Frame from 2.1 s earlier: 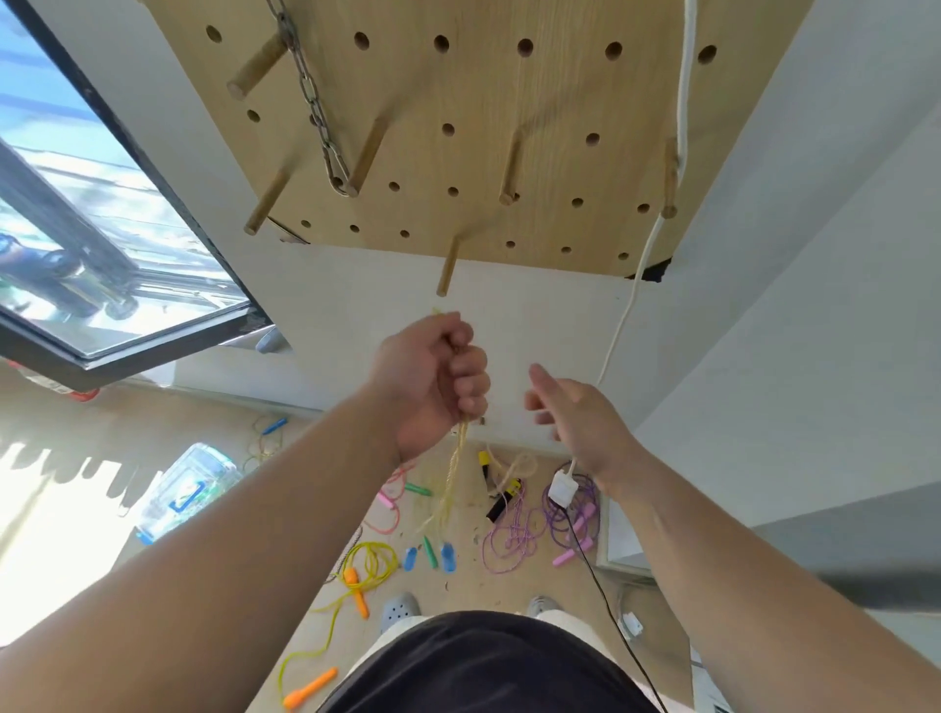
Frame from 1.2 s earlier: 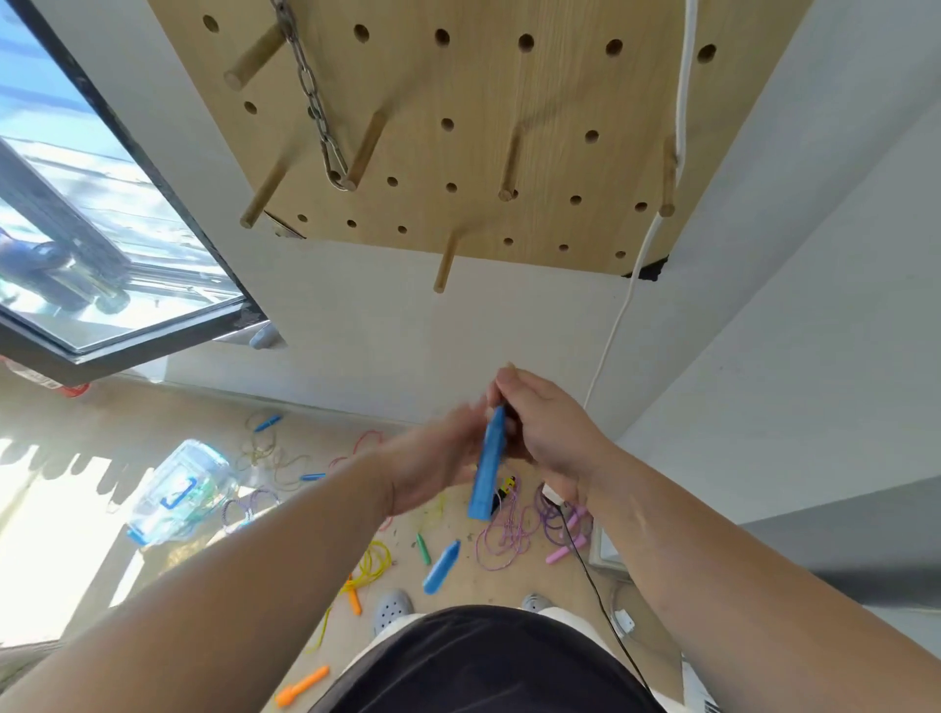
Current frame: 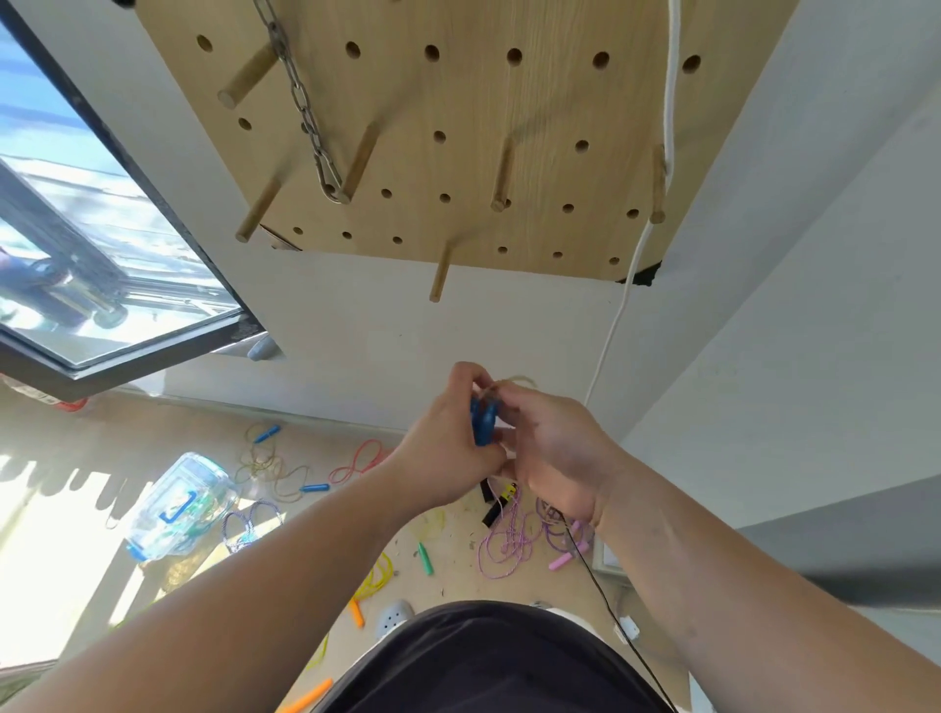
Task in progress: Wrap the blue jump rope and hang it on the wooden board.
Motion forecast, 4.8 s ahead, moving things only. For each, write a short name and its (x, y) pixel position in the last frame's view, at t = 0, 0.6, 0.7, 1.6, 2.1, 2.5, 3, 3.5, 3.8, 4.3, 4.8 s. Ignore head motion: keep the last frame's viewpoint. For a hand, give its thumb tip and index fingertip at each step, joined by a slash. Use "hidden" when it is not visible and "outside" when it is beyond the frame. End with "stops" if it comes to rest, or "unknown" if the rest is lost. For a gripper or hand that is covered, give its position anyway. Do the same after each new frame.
jump rope with blue handles and yellowish braided cord: (484, 420) (457, 399) (454, 384) (437, 376) (476, 406) (475, 398) (464, 372) (494, 460) (485, 447) (477, 389) (486, 351)
left hand: (494, 446)/(493, 388) (449, 422)/(451, 420) (446, 411)/(446, 414) (413, 315)/(448, 346) (479, 384)/(472, 375) (497, 426)/(471, 388) (481, 406)/(447, 376) (505, 501)/(484, 453) (497, 481)/(474, 436) (497, 413)/(459, 393) (496, 368)/(460, 365)
right hand: (489, 395)/(466, 407) (491, 360)/(510, 403) (494, 359)/(500, 399) (471, 364)/(454, 351) (486, 386)/(467, 393) (496, 374)/(479, 382) (513, 393)/(519, 424) (516, 448)/(517, 455) (502, 408)/(510, 419) (509, 379)/(488, 380) (532, 388)/(522, 404)

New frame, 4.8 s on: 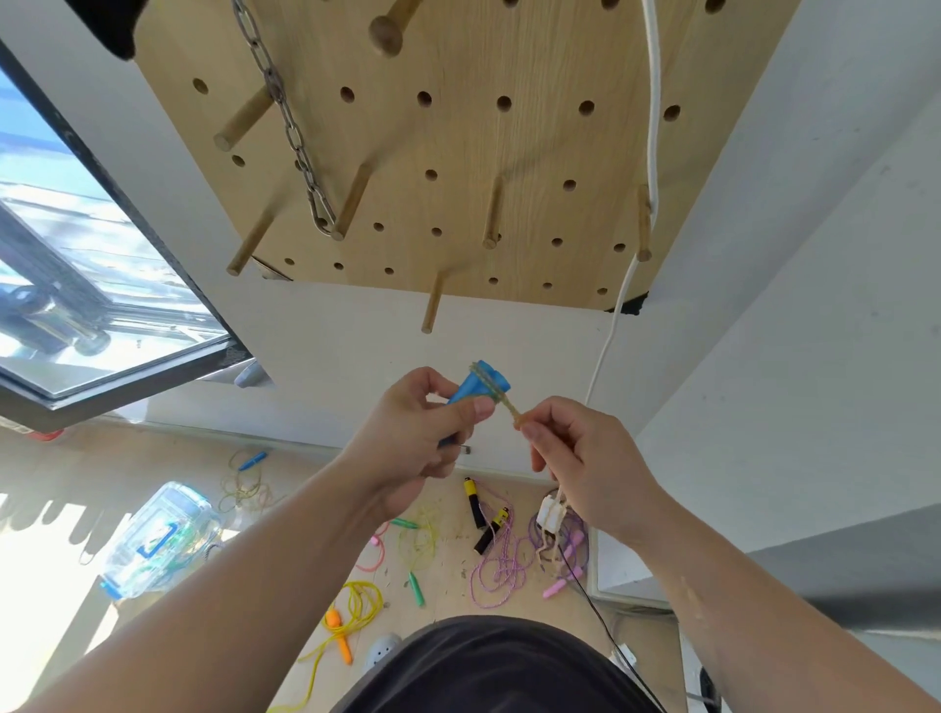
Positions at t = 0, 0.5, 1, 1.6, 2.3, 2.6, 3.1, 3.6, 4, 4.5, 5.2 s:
jump rope with blue handles and yellowish braided cord: (479, 388) (496, 500) (469, 440) (495, 396) (510, 512) (472, 447) (469, 384) (506, 506) (463, 452) (491, 400) (522, 415)
left hand: (490, 406)/(454, 402) (497, 536)/(477, 486) (481, 465)/(453, 439) (499, 410)/(460, 411) (495, 542)/(482, 497) (475, 475)/(448, 449) (464, 401)/(444, 400) (492, 532)/(474, 494) (479, 475)/(450, 456) (488, 431)/(457, 409) (509, 443)/(493, 416)
right hand: (526, 425)/(517, 441) (512, 481)/(520, 484) (493, 419)/(489, 435) (525, 412)/(519, 408) (517, 472)/(525, 477) (492, 423)/(491, 443) (524, 430)/(510, 431) (509, 467)/(519, 475) (481, 438)/(474, 461) (519, 412)/(505, 409) (528, 432)/(521, 442)

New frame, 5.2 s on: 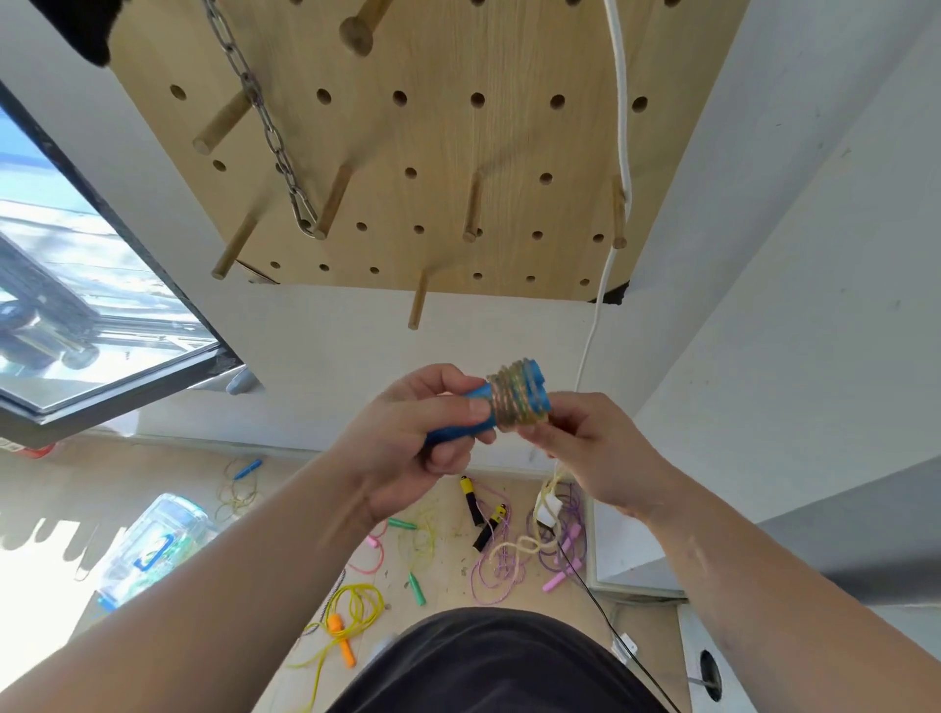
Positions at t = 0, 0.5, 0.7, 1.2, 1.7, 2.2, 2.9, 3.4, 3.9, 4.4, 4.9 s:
jump rope with blue handles and yellowish braided cord: (504, 400) (510, 484) (482, 438) (506, 432) (512, 385) (529, 390) (530, 363) (532, 362) (535, 345) (540, 366) (548, 362)
left hand: (492, 427)/(475, 401) (500, 494)/(490, 475) (484, 450)/(459, 438) (505, 429)/(495, 423) (487, 385)/(484, 391) (502, 391)/(510, 401) (490, 368)/(489, 383) (491, 374)/(497, 380) (521, 388)/(491, 373) (510, 365)/(523, 380) (516, 366)/(519, 380)
right hand: (512, 417)/(506, 428) (500, 443)/(507, 453) (488, 415)/(482, 424) (526, 412)/(521, 415) (532, 418)/(536, 434) (514, 415)/(532, 355) (536, 369)/(522, 385) (539, 382)/(532, 377) (550, 365)/(536, 371) (548, 372)/(541, 351) (541, 358)/(544, 364)

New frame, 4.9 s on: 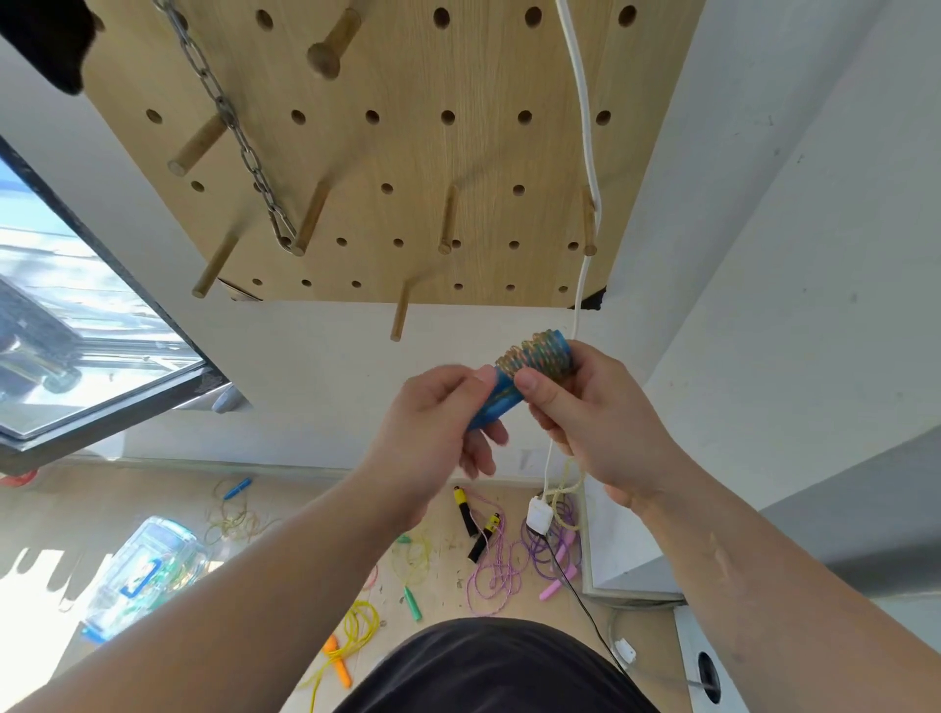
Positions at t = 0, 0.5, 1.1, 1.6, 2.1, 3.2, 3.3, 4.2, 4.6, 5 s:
jump rope with blue handles and yellowish braided cord: (522, 368) (517, 346) (511, 339) (526, 345) (532, 336) (517, 372) (515, 376) (526, 338) (532, 347) (520, 385)
left hand: (491, 373)/(495, 386) (505, 378)/(474, 384) (482, 343)/(493, 355) (483, 347)/(510, 375) (513, 380)/(486, 344) (491, 361)/(470, 397) (495, 370)/(464, 401) (486, 342)/(507, 364) (488, 336)/(490, 366) (533, 414)/(544, 343)
right hand: (514, 364)/(518, 370) (530, 362)/(530, 314) (528, 365)/(572, 296) (529, 363)/(533, 338) (544, 342)/(540, 353) (527, 364)/(529, 374) (530, 362)/(528, 377) (533, 358)/(546, 324) (542, 370)/(534, 373) (552, 370)/(533, 398)

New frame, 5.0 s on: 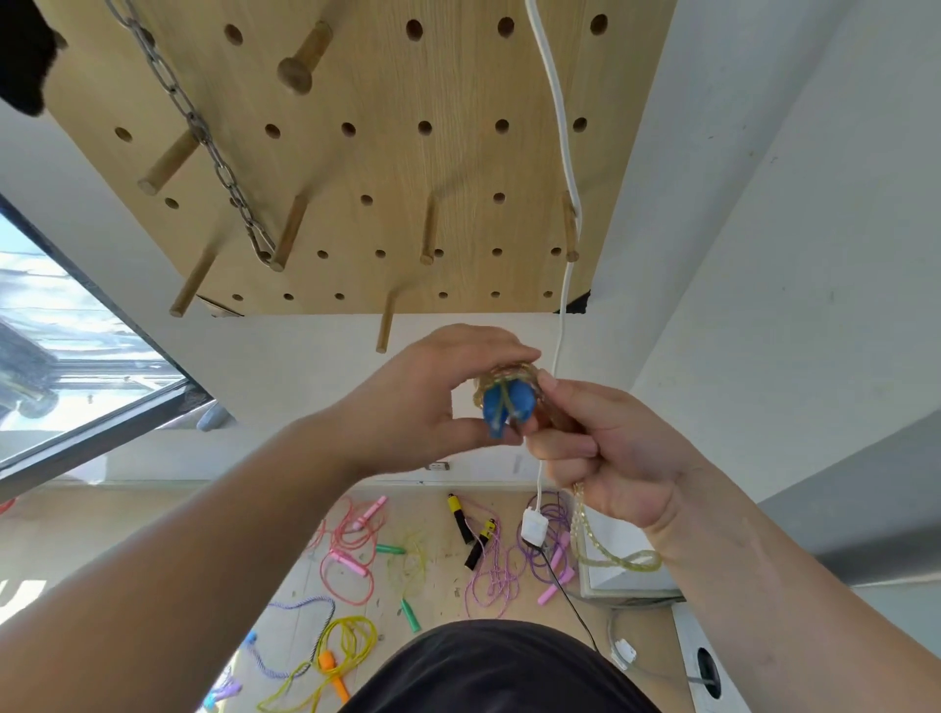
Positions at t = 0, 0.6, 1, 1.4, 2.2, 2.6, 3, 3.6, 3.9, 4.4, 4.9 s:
jump rope with blue handles and yellowish braided cord: (507, 397) (479, 398) (514, 501) (523, 455) (501, 399) (516, 409) (509, 423) (479, 383) (480, 404) (508, 464) (491, 444)
left hand: (522, 426)/(530, 352) (490, 401)/(483, 410) (503, 462)/(485, 499) (555, 517)/(528, 462) (473, 402)/(470, 374) (495, 431)/(495, 379) (527, 461)/(514, 375) (491, 394)/(491, 354) (491, 417)/(489, 377) (518, 493)/(522, 452) (509, 423)/(496, 419)
right hand: (539, 381)/(520, 410) (512, 427)/(516, 428) (527, 490)/(541, 470) (518, 421)/(530, 422) (528, 367)/(546, 395) (543, 374)/(564, 402) (529, 375)/(555, 407) (529, 393)/(510, 396) (518, 419)/(541, 455) (519, 463)/(536, 448) (520, 402)/(500, 401)

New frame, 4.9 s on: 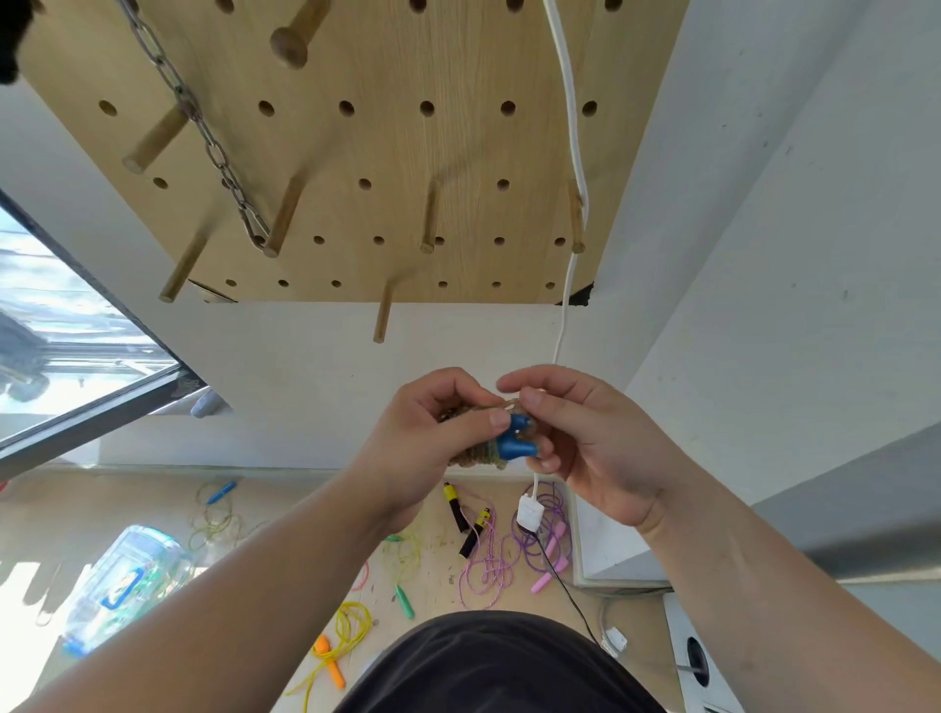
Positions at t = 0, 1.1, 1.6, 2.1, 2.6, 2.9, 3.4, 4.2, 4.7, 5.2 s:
jump rope with blue handles and yellowish braided cord: (491, 442) (475, 431) (475, 413) (466, 426) (470, 407) (476, 406) (478, 403) (483, 438) (490, 434) (467, 441)
left hand: (510, 422)/(496, 416) (490, 382)/(529, 412) (491, 376)/(487, 374) (473, 380)/(496, 400) (475, 359)/(507, 378) (470, 360)/(458, 371) (464, 363)/(458, 372) (481, 401)/(485, 382) (487, 381)/(498, 397) (472, 395)/(487, 421)
right hand: (522, 400)/(502, 399) (512, 382)/(498, 371) (506, 362)/(496, 358) (525, 363)/(516, 375) (528, 357)/(521, 371) (502, 372)/(507, 376) (499, 382)/(494, 377) (509, 395)/(506, 399) (508, 391)/(498, 395) (501, 396)/(492, 393)

